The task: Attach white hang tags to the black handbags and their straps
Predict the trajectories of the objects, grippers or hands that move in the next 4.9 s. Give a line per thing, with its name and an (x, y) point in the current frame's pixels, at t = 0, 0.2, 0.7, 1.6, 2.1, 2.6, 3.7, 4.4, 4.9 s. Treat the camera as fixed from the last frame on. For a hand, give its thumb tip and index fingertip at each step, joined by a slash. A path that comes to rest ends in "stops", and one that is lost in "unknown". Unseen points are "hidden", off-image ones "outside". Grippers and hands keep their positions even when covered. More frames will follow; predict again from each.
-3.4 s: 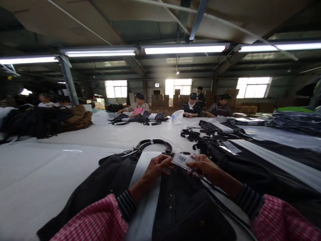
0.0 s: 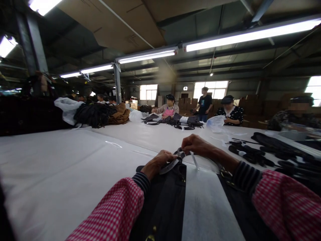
white barcode hang tag: (195, 161) (196, 159) (185, 162) (169, 166) (169, 165) (170, 165) (175, 156) (177, 155) (179, 156)
left hand: (179, 157)/(175, 162) (179, 157)/(176, 161) (174, 165)/(176, 160) (173, 160)/(177, 158) (175, 161)/(178, 160) (177, 158)/(176, 159) (174, 154)/(176, 151) (176, 152)/(175, 151) (174, 147)/(177, 140)
right hand: (185, 150)/(184, 152) (184, 152)/(183, 154) (178, 159)/(179, 163) (179, 157)/(174, 158) (179, 157)/(176, 158) (179, 156)/(177, 156) (175, 151)/(178, 153) (179, 151)/(180, 153) (184, 165)/(181, 163)

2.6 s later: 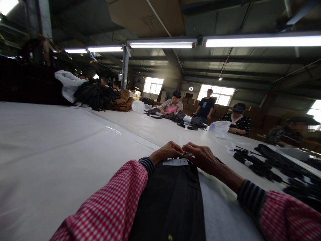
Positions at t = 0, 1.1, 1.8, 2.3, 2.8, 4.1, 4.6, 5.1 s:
white barcode hang tag: (175, 162) (183, 154) (185, 152) (187, 153) (192, 149) (183, 152) stops
left hand: (185, 156)/(183, 157) (183, 151)/(185, 148) (185, 149)/(183, 148) (185, 143)/(186, 137) (185, 142)/(185, 135) (184, 147)/(183, 128) (185, 146)/(182, 127) (184, 148)/(184, 136)
right hand: (187, 154)/(185, 154) (185, 148)/(186, 150) (187, 149)/(188, 151) (192, 165)/(187, 162) (194, 149)/(193, 152) (186, 151)/(186, 151) (183, 143)/(184, 145) (190, 147)/(190, 146)

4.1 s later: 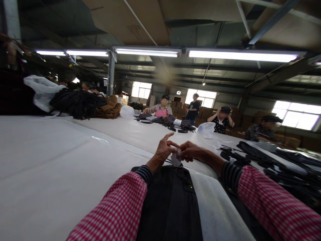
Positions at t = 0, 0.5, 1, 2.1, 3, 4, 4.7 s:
white barcode hang tag: (176, 158) (176, 159) (176, 159) (175, 159) (174, 161) (180, 158) (205, 196)
left hand: (177, 152)/(174, 134) (177, 151)/(174, 133) (177, 153)/(176, 141) (173, 154)/(175, 145) (173, 154)/(176, 153) (178, 157)/(180, 153) unknown
right hand: (178, 156)/(179, 156) (176, 148)/(176, 150) (183, 152)/(182, 151) (184, 153)/(185, 154) (178, 155)/(178, 156) (188, 168)/(186, 168) unknown

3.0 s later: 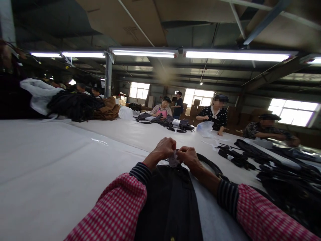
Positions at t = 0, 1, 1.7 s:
white barcode hang tag: (173, 160) (179, 157) (203, 191)
right hand: (177, 154)/(178, 156) (187, 167)/(186, 167) unknown

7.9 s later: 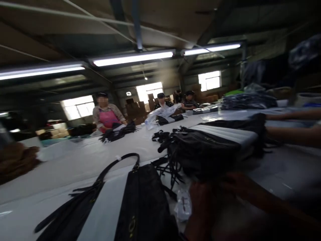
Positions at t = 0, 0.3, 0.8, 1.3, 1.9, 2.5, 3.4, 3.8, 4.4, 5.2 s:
black handbag with white band: (113, 208) (113, 208) (113, 208) (113, 208) (113, 208) (113, 208) (113, 208) (109, 224) (75, 228) (101, 214)
left hand: (217, 191)/(218, 190) (209, 181)/(215, 184) (203, 178)/(204, 180) (185, 178)/(186, 180) (186, 181)/(187, 180) (148, 156)/(147, 158) (94, 155)/(95, 159) (93, 193)/(84, 202) outside (94, 194)/(105, 182)
right hand: (219, 182)/(220, 188) (223, 176)/(216, 176) (220, 173)/(213, 171) (219, 182)/(213, 176) (205, 203)/(199, 191) (212, 208)/(203, 203) (110, 162)/(116, 163) (106, 174)/(108, 177) (109, 181)/(110, 184) (109, 184)/(109, 186)

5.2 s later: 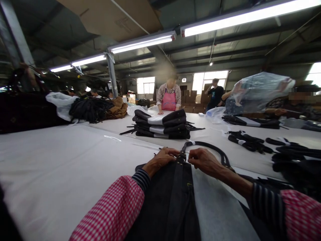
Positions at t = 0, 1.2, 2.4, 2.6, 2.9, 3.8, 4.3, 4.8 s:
white printed hang tag: hidden (199, 184) (190, 170) (186, 169) stops
black handbag with white band: (208, 204) (201, 215) stops
left hand: (175, 162)/(183, 155) (184, 156)/(181, 157) (182, 154)/(183, 157) (182, 155)/(183, 158) stops
right hand: (192, 161)/(191, 164) (186, 169)/(191, 173) (184, 154)/(185, 156) (183, 154)/(184, 156) (182, 155)/(184, 158) (179, 155)/(181, 158) stops

